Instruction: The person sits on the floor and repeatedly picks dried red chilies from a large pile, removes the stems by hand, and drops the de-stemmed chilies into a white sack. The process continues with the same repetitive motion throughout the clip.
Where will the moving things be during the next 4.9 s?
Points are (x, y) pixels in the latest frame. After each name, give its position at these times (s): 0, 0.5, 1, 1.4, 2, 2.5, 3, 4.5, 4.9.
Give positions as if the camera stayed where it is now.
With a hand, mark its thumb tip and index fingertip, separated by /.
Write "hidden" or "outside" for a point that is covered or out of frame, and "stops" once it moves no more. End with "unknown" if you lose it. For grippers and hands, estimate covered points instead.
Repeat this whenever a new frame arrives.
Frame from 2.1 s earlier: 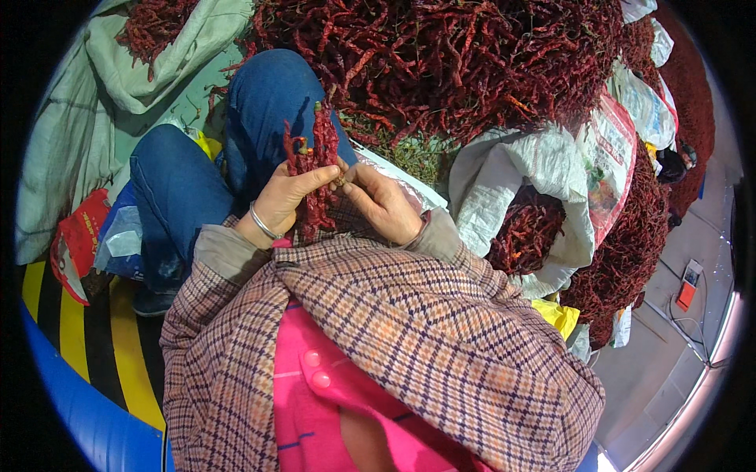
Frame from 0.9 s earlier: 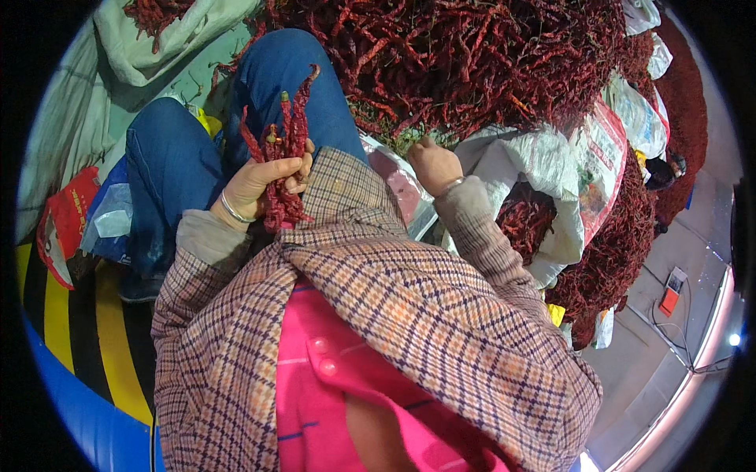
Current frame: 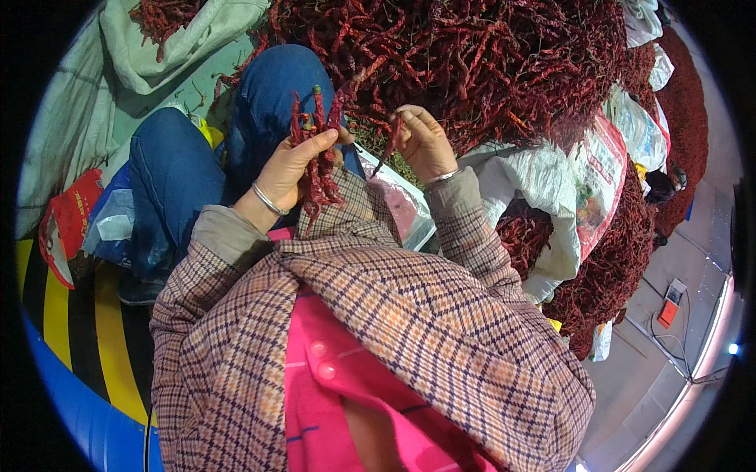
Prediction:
bunch of dried red chilies: (317, 151) (320, 184) (318, 169) (317, 158) (291, 166) (315, 150) (333, 160) (332, 175) (326, 193)
thin dark red chili: (389, 144) (428, 107) hidden hidden hidden hidden hidden hidden hidden
long dried red chili: hidden hidden hidden hidden (397, 129) (382, 158) hidden hidden hidden
left hand: (330, 132)/(341, 135) (340, 164)/(345, 165) (348, 157)/(358, 142) (329, 152)/(333, 152) (303, 144)/(302, 153) (334, 137)/(342, 138) (354, 157)/(355, 158) (350, 186)/(344, 172) (341, 189)/(340, 176)
right hand: (409, 113)/(404, 109) (446, 93)/(439, 84) (95, 259)/(62, 223) (434, 124)/(434, 118) (399, 129)/(408, 137) (386, 154)/(368, 163) (370, 158)/(371, 157) (362, 155)/(352, 161) (371, 181)/(371, 187)

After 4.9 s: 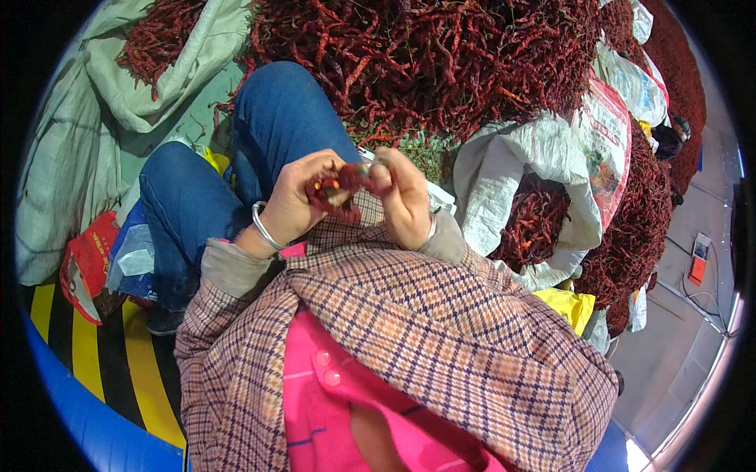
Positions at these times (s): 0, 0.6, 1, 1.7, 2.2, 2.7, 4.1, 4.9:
bunch of dried red chilies: (333, 191) (330, 168) (319, 159) (321, 156) (330, 162) (336, 175) (354, 175) (340, 164)
left hand: (346, 185)/(344, 173) (353, 159)/(353, 154) (336, 145)/(344, 143) (340, 147)/(344, 143) (351, 160)/(352, 157) (354, 173)/(361, 169) (374, 179)/(374, 178) (358, 158)/(359, 159)
right hand: (373, 171)/(376, 178) (360, 176)/(353, 165) (524, 203)/(531, 196) (400, 153)/(400, 148) (361, 181)/(356, 176) (412, 144)/(422, 142) (401, 158)/(400, 152) (399, 128)/(401, 124)

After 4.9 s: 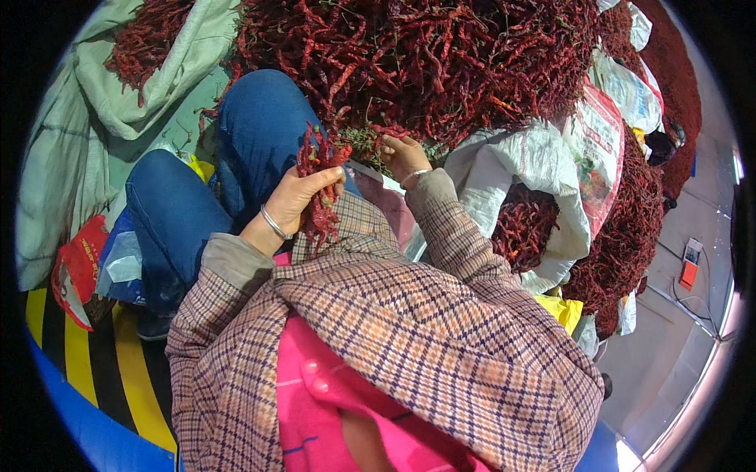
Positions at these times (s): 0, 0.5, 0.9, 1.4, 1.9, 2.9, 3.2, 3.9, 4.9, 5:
bunch of dried red chilies: (321, 177) (318, 166) (316, 171) (297, 173) (299, 170) (307, 167) (365, 237) (328, 180) (319, 182) (317, 181)
bright red dried chili: (391, 133) (367, 156) (339, 164) (331, 165) (332, 167) hidden hidden hidden hidden hidden
left hand: (339, 171)/(341, 172) (338, 161)/(333, 153) (338, 172)/(333, 159) (311, 166)/(319, 156) (314, 163)/(318, 153) (329, 171)/(327, 164) (363, 231)/(376, 211) (348, 175)/(347, 165) (335, 173)/(333, 170) (331, 172)/(330, 168)
right hand: (385, 136)/(387, 132) (358, 157)/(353, 146) (343, 154)/(338, 143) (342, 170)/(335, 160) (349, 169)/(342, 172) (349, 178)/(339, 183) (365, 162)/(364, 156) (395, 150)/(402, 145) (364, 114)/(361, 105) (364, 114)/(363, 106)

